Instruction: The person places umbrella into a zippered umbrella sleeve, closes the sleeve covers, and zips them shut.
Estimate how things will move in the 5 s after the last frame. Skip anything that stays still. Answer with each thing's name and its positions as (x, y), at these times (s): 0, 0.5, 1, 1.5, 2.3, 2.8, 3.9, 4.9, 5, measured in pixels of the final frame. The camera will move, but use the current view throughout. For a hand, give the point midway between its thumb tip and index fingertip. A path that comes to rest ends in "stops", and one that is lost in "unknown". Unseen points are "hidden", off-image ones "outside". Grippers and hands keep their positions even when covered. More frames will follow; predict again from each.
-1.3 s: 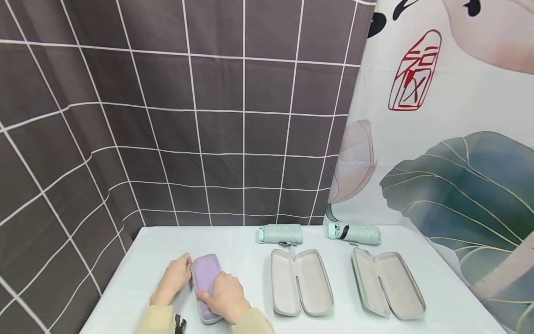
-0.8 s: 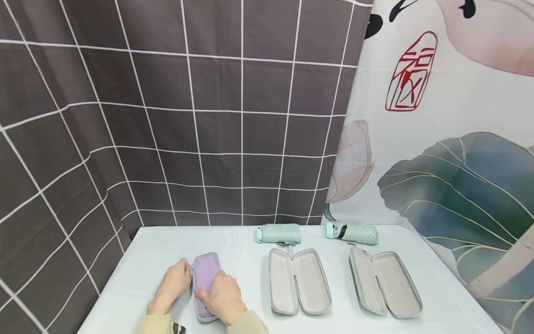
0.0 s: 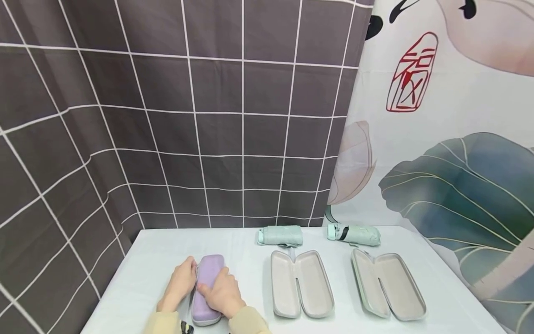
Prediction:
left hand: (197, 270) (197, 271) (204, 270) (204, 270) (216, 255) (263, 261) (277, 277) stops
right hand: (212, 281) (213, 282) (213, 280) (215, 281) (245, 269) (277, 237) (286, 236) stops

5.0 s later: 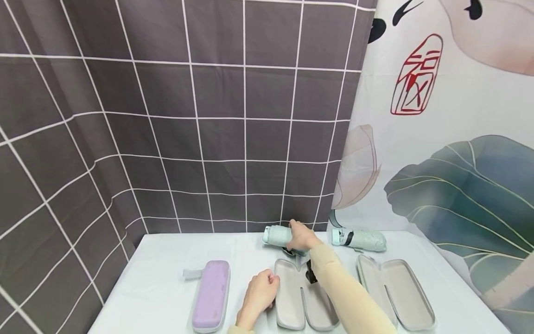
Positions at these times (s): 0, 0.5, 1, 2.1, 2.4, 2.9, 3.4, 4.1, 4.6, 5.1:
mint green folded umbrella: (285, 238) (287, 230) (301, 240) (322, 286) (320, 291) (320, 292) stops
left hand: (280, 284) (278, 283) (278, 284) (278, 284) (279, 284) (279, 284) (279, 284) (280, 285) (284, 279) (287, 273)
right hand: (292, 239) (295, 232) (310, 245) (329, 289) (328, 288) (329, 290) (334, 299) (337, 287) stops

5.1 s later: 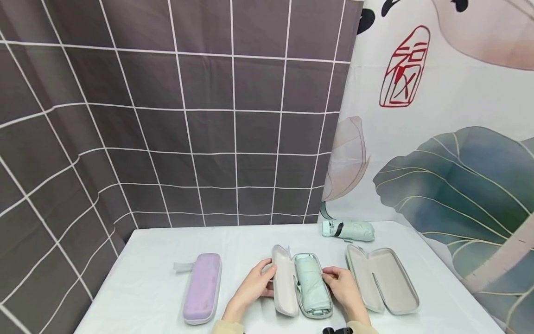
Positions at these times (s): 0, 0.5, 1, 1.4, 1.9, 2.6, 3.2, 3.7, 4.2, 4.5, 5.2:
pale green zippered umbrella case: (298, 283) (306, 282) (313, 282) (314, 283) (314, 283) (313, 283) (312, 283) (311, 285) (311, 285) (311, 286) (301, 286)
left hand: (278, 265) (301, 270) (317, 284) (321, 290) (320, 290) (303, 277) (296, 274) (292, 278) (294, 279) (293, 279) (289, 281)
right hand: (328, 276) (327, 276) (328, 275) (330, 271) (325, 269) (325, 269) (311, 274) (316, 283) (313, 279) (313, 278) (309, 280)

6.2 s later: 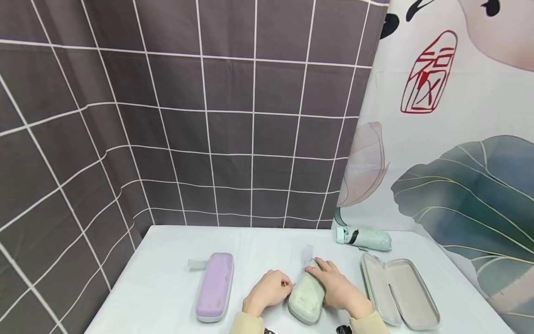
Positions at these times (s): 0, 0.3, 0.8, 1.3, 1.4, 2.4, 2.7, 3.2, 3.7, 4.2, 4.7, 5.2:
pale green zippered umbrella case: (310, 291) (309, 291) (309, 291) (308, 291) (307, 290) (304, 283) stops
left hand: (295, 292) (295, 291) (294, 292) (290, 295) (288, 295) (277, 290) (276, 289) (275, 287) (274, 286) (274, 284) (273, 286) (272, 289)
right hand: (320, 290) (319, 291) (316, 298) (314, 296) (314, 295) (307, 288) (306, 287) (304, 285) (310, 283) (309, 285) stops

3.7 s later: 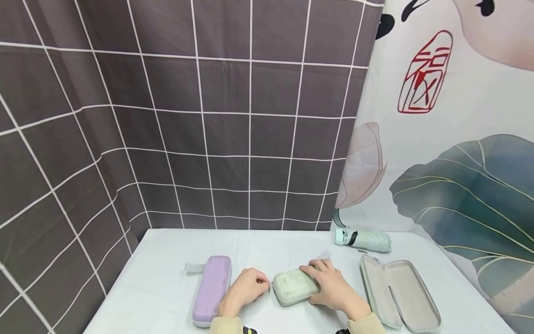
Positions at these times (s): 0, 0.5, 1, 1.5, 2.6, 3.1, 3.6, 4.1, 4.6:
left hand: (272, 289) (272, 288) (271, 289) (270, 292) (269, 296) (273, 303) (274, 298) (274, 290) (278, 290)

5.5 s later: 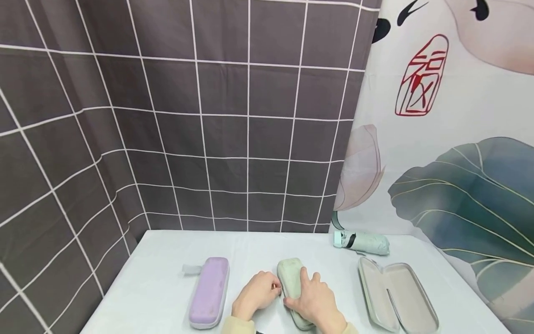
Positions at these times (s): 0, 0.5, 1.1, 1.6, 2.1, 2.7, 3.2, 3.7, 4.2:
left hand: (283, 296) (285, 298) (283, 298) (282, 298) (283, 300) (278, 297) (275, 296) stops
right hand: (297, 288) (302, 279) (299, 283) (303, 282) (308, 289) (306, 300) (307, 302) (314, 300) (318, 300)

